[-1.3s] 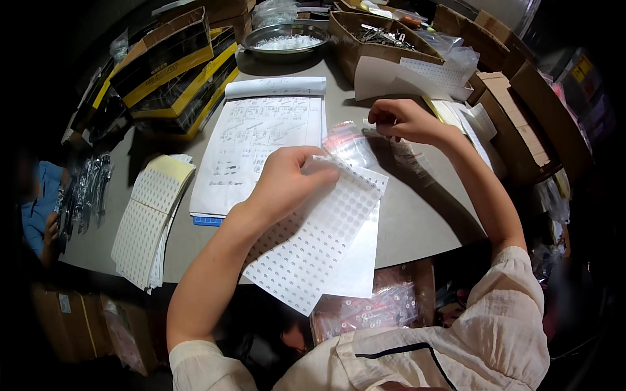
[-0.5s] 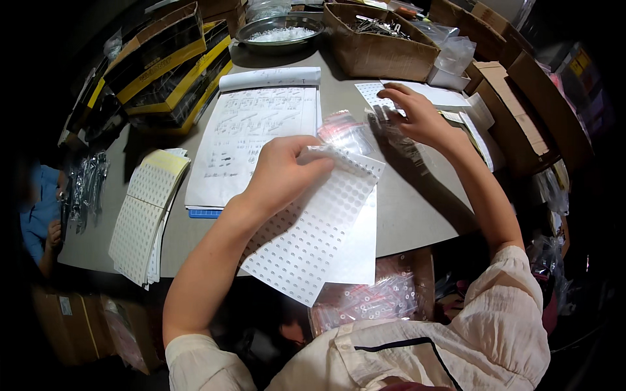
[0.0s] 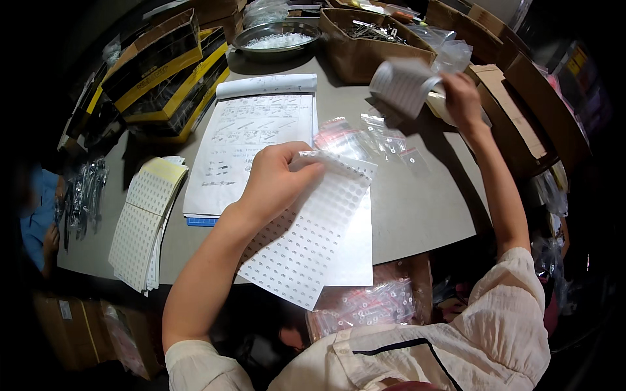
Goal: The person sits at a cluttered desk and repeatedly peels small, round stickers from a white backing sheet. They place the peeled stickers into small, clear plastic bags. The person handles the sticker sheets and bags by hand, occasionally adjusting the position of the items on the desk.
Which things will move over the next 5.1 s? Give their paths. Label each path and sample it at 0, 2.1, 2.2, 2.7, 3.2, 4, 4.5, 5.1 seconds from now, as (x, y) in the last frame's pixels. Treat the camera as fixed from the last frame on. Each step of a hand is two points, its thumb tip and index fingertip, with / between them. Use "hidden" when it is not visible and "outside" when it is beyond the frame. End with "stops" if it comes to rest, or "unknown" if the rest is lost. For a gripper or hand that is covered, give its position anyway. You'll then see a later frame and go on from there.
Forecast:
white sheets of round stickers: (311, 230) (317, 248) (318, 250) (318, 246) (317, 251) (317, 251) (317, 256) (319, 247)
loose printed sticker sheet: (391, 80) (410, 42) stops
left hand: (321, 170)/(318, 166) (334, 192)/(335, 184) (334, 193)/(335, 184) (337, 191)/(335, 183) (340, 195)/(336, 186) (337, 191)/(335, 184) (333, 189)/(331, 183) (331, 188)/(328, 188)
right hand: (448, 83)/(440, 74) (366, 143)/(366, 141) (363, 146)/(367, 141) (351, 128)/(348, 118) (387, 160)/(381, 153) (364, 164)/(368, 154) (355, 190)/(353, 178) (426, 149)/(431, 152)

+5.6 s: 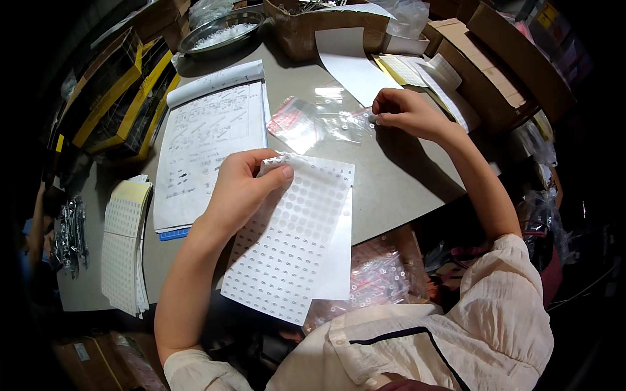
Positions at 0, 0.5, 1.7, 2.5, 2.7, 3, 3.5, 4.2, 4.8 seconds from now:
small clear zip bag: (366, 119) (387, 121) (377, 236) hidden hidden hidden hidden hidden hidden
small clear zip bag: hidden hidden hidden (374, 112) (374, 112) (369, 115) (381, 126) (367, 125) (390, 144)
left hand: (290, 172)/(290, 172) (288, 172)/(288, 171) (276, 161)/(277, 157) (288, 171)/(288, 167) (289, 169)/(288, 169) (289, 170)/(287, 171) (289, 171)/(288, 171) (286, 166)/(285, 166) (283, 160)/(283, 160)
right hand: (379, 119)/(378, 114) (395, 127)/(405, 111) (403, 235)/(381, 208) (349, 165)/(339, 158) (373, 75)/(376, 74) (377, 108)/(381, 113) (366, 115)/(377, 112) (368, 126)/(367, 121) (394, 149)/(394, 116)

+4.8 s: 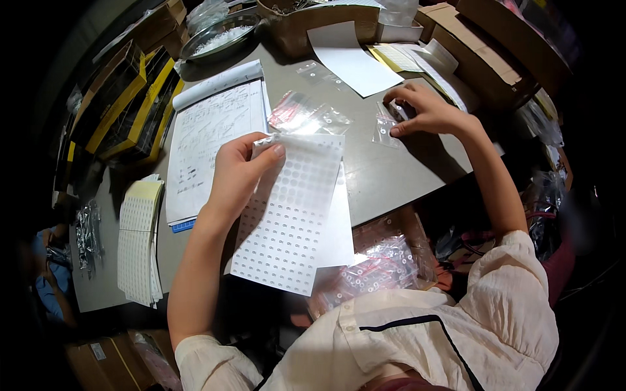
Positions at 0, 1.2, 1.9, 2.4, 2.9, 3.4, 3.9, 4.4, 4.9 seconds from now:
white sheets of round stickers: (291, 212) (288, 220) (288, 212) (287, 213) (281, 203) (285, 216) (290, 221) stops
small clear zip bag: (388, 129) (375, 221) stops
small clear zip bag: (334, 82) (334, 82) (336, 84) (348, 110) (359, 136) hidden hidden hidden hidden
left hand: (282, 150)/(283, 151) (287, 153)/(287, 156) (282, 145)/(282, 149) (281, 146)/(282, 149) (266, 136)/(268, 136) (283, 148)/(284, 144) (286, 149)/(286, 148) (284, 150)/(287, 150) (285, 154)/(288, 151)
right hand: (392, 134)/(391, 102) (338, 156)/(337, 146) (348, 101)/(349, 93) (359, 105)/(355, 101) (372, 134)/(361, 114) (315, 140)/(311, 125) (290, 142)/(288, 128) (303, 109)/(298, 98) (357, 95)/(357, 91)

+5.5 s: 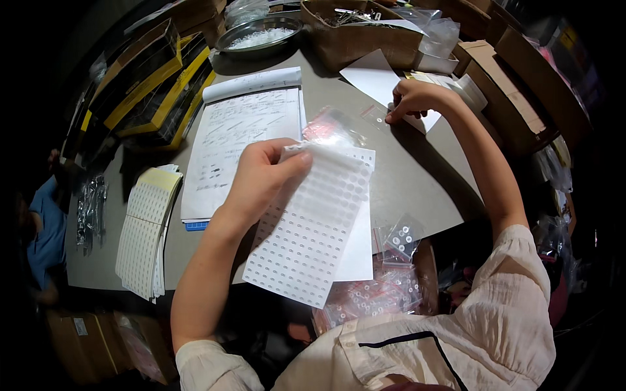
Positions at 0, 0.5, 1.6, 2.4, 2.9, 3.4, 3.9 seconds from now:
white sheets of round stickers: (311, 225) (258, 156) (242, 162) stops
black and yellow cardboard box of bags: (379, 291) (379, 291) (372, 288) (432, 283) (437, 157) (354, 124) (354, 124)
small clear zip bag: (377, 117) (408, 172) hidden hidden hidden hidden hidden
left hand: (310, 160)/(312, 157) (211, 109)/(213, 106) (387, 263)/(395, 216) unknown
right hand: (386, 117)/(400, 114) (413, 175)/(396, 158) (422, 286)/(418, 257) (499, 255)/(486, 229) (488, 153)/(480, 155) (427, 114)/(415, 118) (446, 193)/(437, 166)

